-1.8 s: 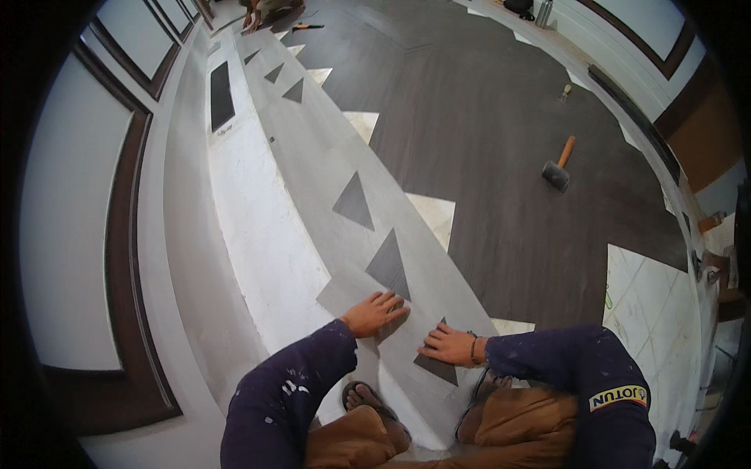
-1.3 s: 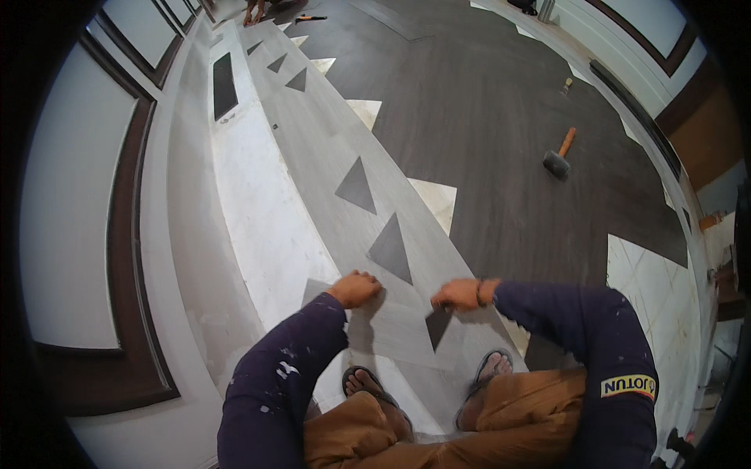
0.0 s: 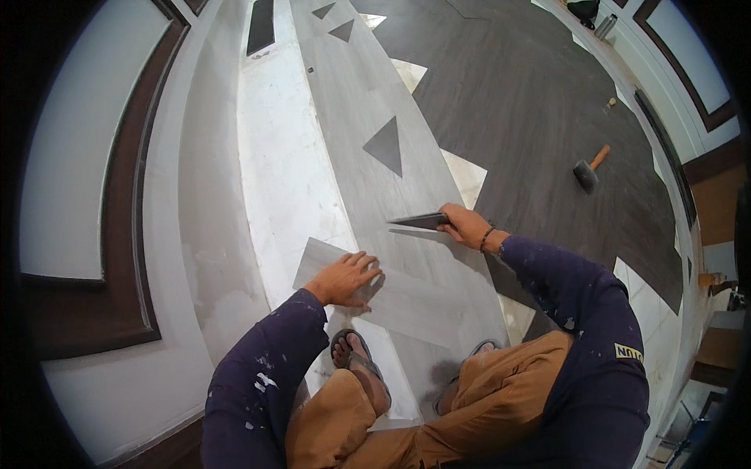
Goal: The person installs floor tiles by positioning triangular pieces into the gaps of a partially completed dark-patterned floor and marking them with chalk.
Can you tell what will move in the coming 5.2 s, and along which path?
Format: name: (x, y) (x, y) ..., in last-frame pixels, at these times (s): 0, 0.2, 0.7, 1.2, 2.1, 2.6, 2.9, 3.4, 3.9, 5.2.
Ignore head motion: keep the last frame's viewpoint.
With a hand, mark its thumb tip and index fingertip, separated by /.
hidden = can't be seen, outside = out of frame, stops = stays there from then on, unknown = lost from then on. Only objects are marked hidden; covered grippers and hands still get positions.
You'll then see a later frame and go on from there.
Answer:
dark triangular tile piece: (422, 220) (426, 234) (443, 203) (548, 199) (504, 302) (505, 314) (524, 322) (517, 327) (513, 320) (549, 300)
dark triangular tile piece: (422, 223) (425, 236) (441, 203) (548, 199) hidden hidden hidden hidden hidden hidden
dark triangular tile piece: (385, 145) (385, 145) (385, 145) (385, 145) (383, 146) (380, 140) (377, 139) (397, 153) (419, 169) (454, 266)
light gray rectangular plank: (378, 291) (378, 293) (385, 294) (412, 286) hidden hidden hidden hidden hidden (591, 335)
left hand: (365, 300)/(379, 269) (360, 325)/(389, 288) (355, 310)/(383, 276) (368, 273)/(415, 256) (387, 164)/(371, 134) (382, 161)/(361, 133) (377, 162)/(369, 132) (391, 145)/(370, 136) (413, 159)/(409, 156) (459, 221)/(483, 238)
right hand: (440, 229)/(442, 219) (444, 236)/(442, 227) (465, 209)/(458, 198) (560, 209)/(561, 200) (511, 293)/(500, 285) (509, 312)/(503, 306) (524, 329)/(525, 321) (514, 332)/(515, 324) (508, 330)/(510, 322) (536, 308)/(524, 283)

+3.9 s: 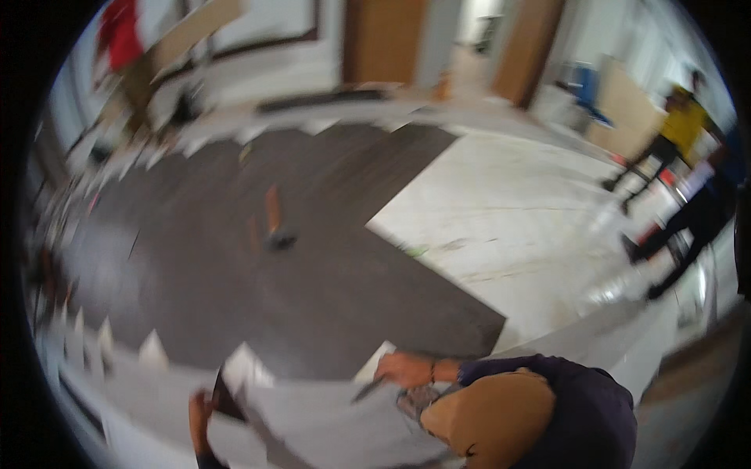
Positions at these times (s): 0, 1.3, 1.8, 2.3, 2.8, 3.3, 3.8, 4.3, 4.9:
dark triangular tile piece: (370, 388) (345, 374) (324, 409) (333, 417) (338, 421) (322, 429) (337, 432) (350, 426) (348, 427)
dark triangular tile piece: (225, 396) (289, 444) (305, 428) (324, 420) hidden hidden hidden hidden hidden
left hand: (216, 397)/(213, 398) (256, 420)/(275, 407) (276, 407)/(295, 388) (325, 405)/(309, 387) (338, 408)/(318, 393) (299, 409)/(292, 398) (351, 435)/(339, 413) (354, 428)/(337, 406) (345, 426)/(333, 407)
right hand: (387, 382)/(379, 378) (353, 380)/(330, 377) (327, 432)/(324, 405) (350, 443)/(339, 436) (349, 448)/(350, 442) (346, 436)/(319, 420) (357, 447)/(321, 418) (364, 439)/(337, 411) (362, 442)/(337, 414)

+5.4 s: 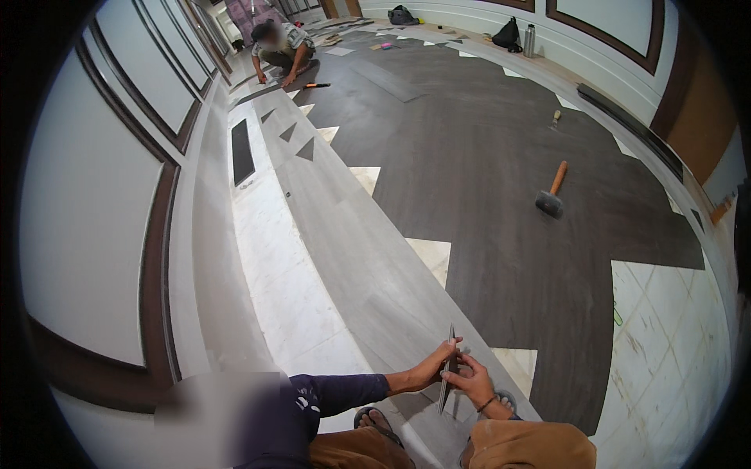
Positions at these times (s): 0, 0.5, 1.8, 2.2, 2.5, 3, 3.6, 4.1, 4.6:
dark triangular tile piece: (448, 369) (461, 371) (513, 364) (520, 366) (484, 323) (441, 345) (460, 355) (461, 361) (478, 357)
dark triangular tile piece: hidden (435, 374) (419, 372) (424, 371) (439, 344) hidden hidden hidden hidden
left hand: (452, 342)/(461, 341) (447, 346)/(457, 345) (430, 356)/(436, 350) (432, 344)/(443, 348) (413, 300)/(458, 318) (410, 303)/(461, 317) (464, 339)/(464, 339) (465, 350)/(467, 339) (479, 356)/(482, 344)
right hand: (446, 374)/(455, 352) (457, 375)/(475, 357) (527, 363)/(531, 362) (530, 359)/(534, 357) (504, 337)/(505, 330) (453, 360)/(468, 354) (456, 372)/(466, 344) (450, 371)/(460, 343) (462, 369)/(464, 349)

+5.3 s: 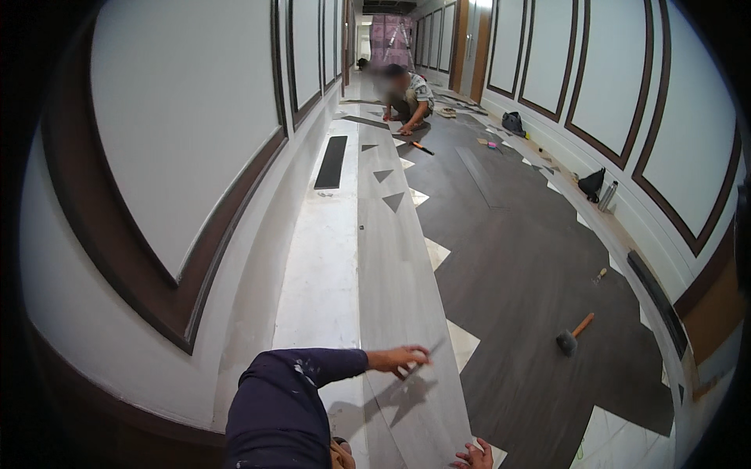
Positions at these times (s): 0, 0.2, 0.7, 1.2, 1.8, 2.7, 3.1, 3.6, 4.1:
dark triangular tile piece: (420, 361) (407, 335) (420, 285) (413, 260) (422, 274) (446, 435) (443, 443) (433, 445) (430, 425)
left hand: (428, 364)/(428, 356) (415, 326)/(416, 322) (404, 265)/(430, 259) (391, 236)/(433, 231) (404, 256)/(445, 248) (455, 445)/(455, 426) (438, 447)/(460, 429) (429, 450)/(444, 433) (440, 427)/(442, 416)
right hand: (468, 450)/(472, 441) (464, 456)/(466, 448) (448, 460)/(450, 455) (446, 459)/(446, 454) (444, 458)/(445, 452) (430, 453)/(444, 430) (420, 451)/(448, 423) (408, 456)/(436, 425) (422, 440)/(445, 422)

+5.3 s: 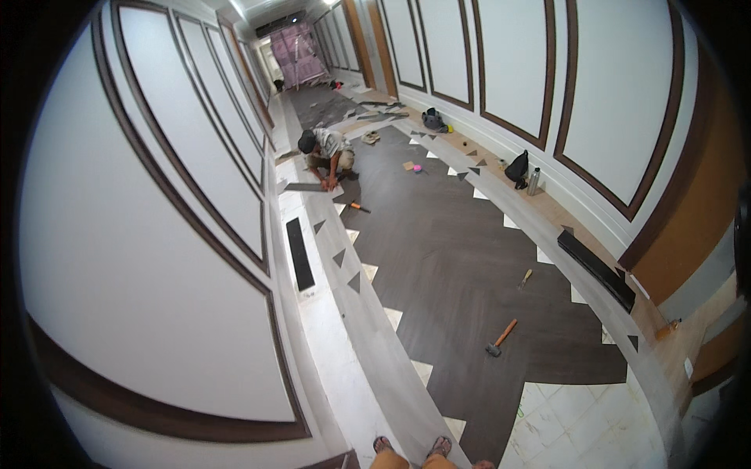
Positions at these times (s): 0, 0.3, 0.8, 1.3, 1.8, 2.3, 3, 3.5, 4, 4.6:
dark triangular tile piece: (354, 454) (332, 465) (293, 406) (276, 347) (271, 321) (295, 265) (325, 269) (334, 257) (328, 257) hidden
dark triangular tile piece: (354, 283) (354, 283) (354, 283) (354, 283) (354, 283) (354, 283) (354, 280) (354, 278) (349, 271) (329, 259)
left hand: (359, 456)/(355, 448) (341, 461)/(342, 455) (304, 408)/(311, 404) (278, 346)/(280, 352) (280, 324)/(278, 324) (299, 261)/(299, 265) (328, 266)/(330, 268) (334, 250)/(342, 254) (324, 247)/(334, 251) (333, 252)/(340, 260)
right hand: (470, 457)/(475, 454) (456, 429)/(461, 426) (420, 402)/(428, 400) (386, 374)/(392, 373) (360, 334)/(368, 336) (355, 273)/(358, 271) (351, 287)/(351, 276) (353, 287)/(354, 277) (350, 273)/(352, 272) (336, 266)/(330, 256)

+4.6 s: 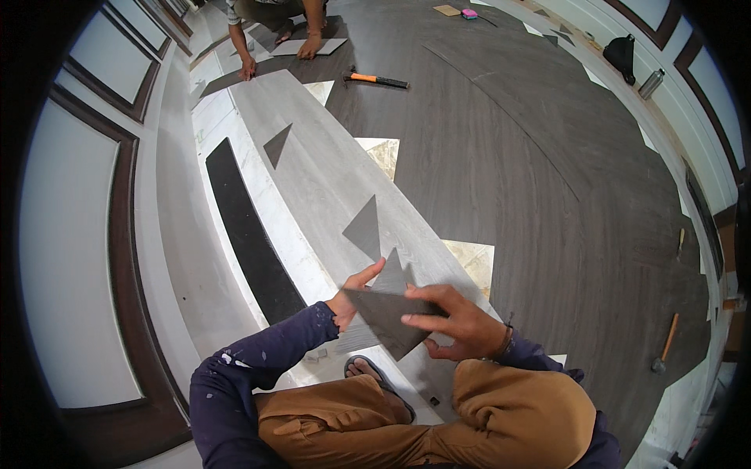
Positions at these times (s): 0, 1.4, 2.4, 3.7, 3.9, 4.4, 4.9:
dark triangular tile piece: (393, 319) (390, 346) (414, 326) (419, 335) (417, 338) (410, 339) (410, 351)
left hand: (378, 255)/(407, 275) (382, 284)/(412, 299) (413, 303)/(430, 316) (418, 310)/(434, 328) (419, 318)/(434, 328) (415, 318)/(426, 339) (408, 331)/(421, 341)
right hand: (432, 339)/(406, 319) (409, 368)/(389, 307) (409, 353)/(406, 306) (407, 358)/(407, 314) (408, 360)/(405, 314) (403, 361)/(410, 301) (406, 364)/(399, 318)

